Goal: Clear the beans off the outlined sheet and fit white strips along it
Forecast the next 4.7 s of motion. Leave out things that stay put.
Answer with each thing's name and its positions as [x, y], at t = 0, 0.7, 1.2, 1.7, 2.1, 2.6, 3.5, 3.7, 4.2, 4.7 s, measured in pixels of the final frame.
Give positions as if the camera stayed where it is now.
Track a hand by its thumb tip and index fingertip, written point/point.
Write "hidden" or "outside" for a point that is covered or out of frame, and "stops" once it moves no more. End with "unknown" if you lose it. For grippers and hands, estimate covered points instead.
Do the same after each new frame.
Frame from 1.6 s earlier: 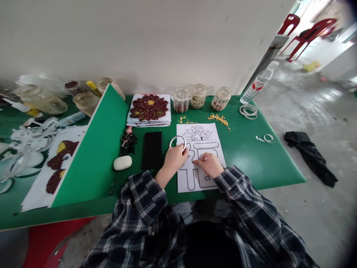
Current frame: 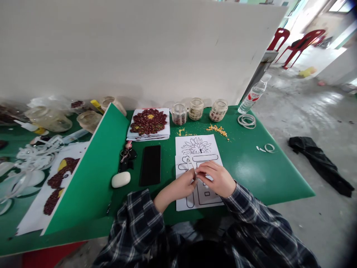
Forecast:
white tape roll: [195, 175] [198, 175] [194, 168] [197, 172] [197, 172] [197, 173] [194, 164] [190, 156] [181, 156] [183, 156]
left hand: [199, 180]/[205, 175] [201, 180]/[204, 179] [204, 172]/[206, 164] [199, 175]/[199, 180] [198, 177]/[200, 181] [201, 176]/[201, 180] [199, 168]/[198, 171] [196, 164]/[194, 166] [192, 159]/[189, 164] [191, 160]/[190, 163]
right hand: [199, 174]/[195, 173] [201, 173]/[199, 174] [209, 170]/[210, 155] [203, 172]/[198, 168] [203, 171]/[200, 172] [203, 172]/[198, 171] [216, 164]/[214, 165] [228, 160]/[226, 163] [216, 151]/[216, 154] [216, 152]/[216, 154]

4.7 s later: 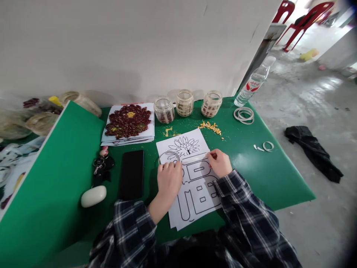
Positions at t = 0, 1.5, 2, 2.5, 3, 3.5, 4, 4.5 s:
white tape roll: [170, 161] [170, 160] [170, 160] [170, 159] [170, 159] [170, 159] [173, 159] [163, 154]
left hand: [179, 166]/[179, 168] [180, 165]/[180, 168] [179, 165]/[180, 167] [179, 166]/[180, 167] [181, 166]/[179, 167] [177, 166]/[179, 166] [182, 167]/[183, 169] [168, 159]/[171, 160]
right hand: [208, 154]/[209, 157] [209, 154]/[213, 154] [208, 154]/[212, 152] [193, 159]/[193, 161] [186, 161]/[188, 162] [184, 161]/[189, 163] [185, 162]/[190, 166] [190, 152]/[189, 155]

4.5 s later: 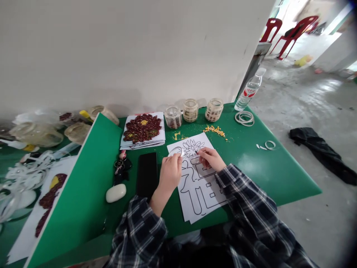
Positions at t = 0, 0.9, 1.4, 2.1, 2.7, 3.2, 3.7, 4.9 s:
white tape roll: [175, 154] [178, 156] [181, 159] [181, 159] [181, 159] [181, 159] stops
left hand: [180, 158]/[182, 159] [187, 161]/[186, 161] [190, 164]/[189, 167] [190, 165]/[189, 168] [189, 165]/[190, 168] [189, 165]/[190, 168] [189, 165]/[190, 167] [192, 163]/[189, 169]
right hand: [198, 152]/[197, 155] [208, 152]/[209, 154] [215, 155]/[215, 157] [215, 156]/[217, 158] [212, 156]/[215, 157] [203, 158]/[205, 161] [196, 161]/[197, 162] [193, 161]/[197, 162]

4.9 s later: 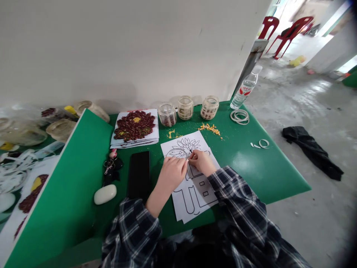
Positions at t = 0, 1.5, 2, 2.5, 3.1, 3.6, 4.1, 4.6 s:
white tape roll: [177, 156] [176, 156] [175, 161] [175, 162] [175, 162] [175, 161] [175, 162] [178, 165]
right hand: [187, 160]/[191, 161] [197, 155]/[197, 157] [208, 158]/[209, 160] [207, 159]/[208, 161] [208, 158]/[211, 159] [200, 161]/[202, 163] [192, 164]/[195, 164] [192, 163]/[194, 164]

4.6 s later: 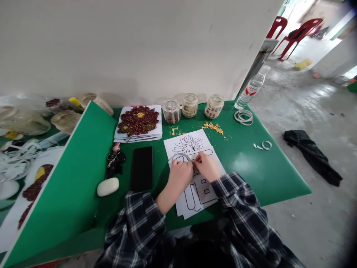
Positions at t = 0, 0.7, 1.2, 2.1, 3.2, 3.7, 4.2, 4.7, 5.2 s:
white tape roll: [181, 162] [175, 155] [180, 155] [179, 161] [180, 161] [180, 160] [180, 160] [184, 162] [177, 158]
left hand: [189, 166]/[188, 169] [183, 159]/[181, 164] [189, 162]/[186, 167] [190, 165]/[187, 169] [190, 165]/[188, 169] [189, 166]/[187, 170] [189, 167]/[187, 169] [192, 167]/[188, 172] [188, 162]/[184, 167]
right hand: [195, 161]/[197, 162] [195, 155]/[195, 156] [192, 157]/[191, 157] [212, 159]/[211, 161] [208, 159]/[211, 161] [195, 163]/[198, 165] [194, 164]/[197, 165] [195, 164]/[197, 164] [195, 166]/[200, 164]

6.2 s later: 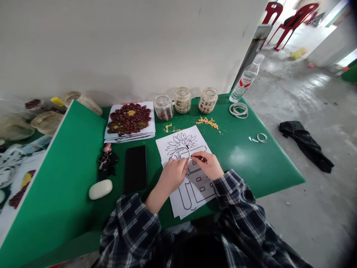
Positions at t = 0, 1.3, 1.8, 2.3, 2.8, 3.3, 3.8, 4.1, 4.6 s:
white tape roll: [181, 156] [180, 157] [175, 161] [175, 161] [175, 161] [175, 160] [178, 160] [180, 164] [171, 154]
left hand: [188, 163]/[186, 168] [189, 165]/[186, 168] [185, 165]/[182, 171] [184, 166]/[182, 172] [185, 166]/[183, 172] [185, 167]/[183, 170] [184, 169]/[185, 172] [188, 169]/[185, 175] [180, 159]/[179, 167]
right hand: [193, 158]/[191, 156] [191, 161]/[192, 162] [193, 163]/[196, 166] [194, 163]/[196, 166] [193, 162]/[199, 161] [190, 164]/[196, 165] [191, 164]/[194, 168] [191, 164]/[194, 167] [187, 166]/[195, 167]

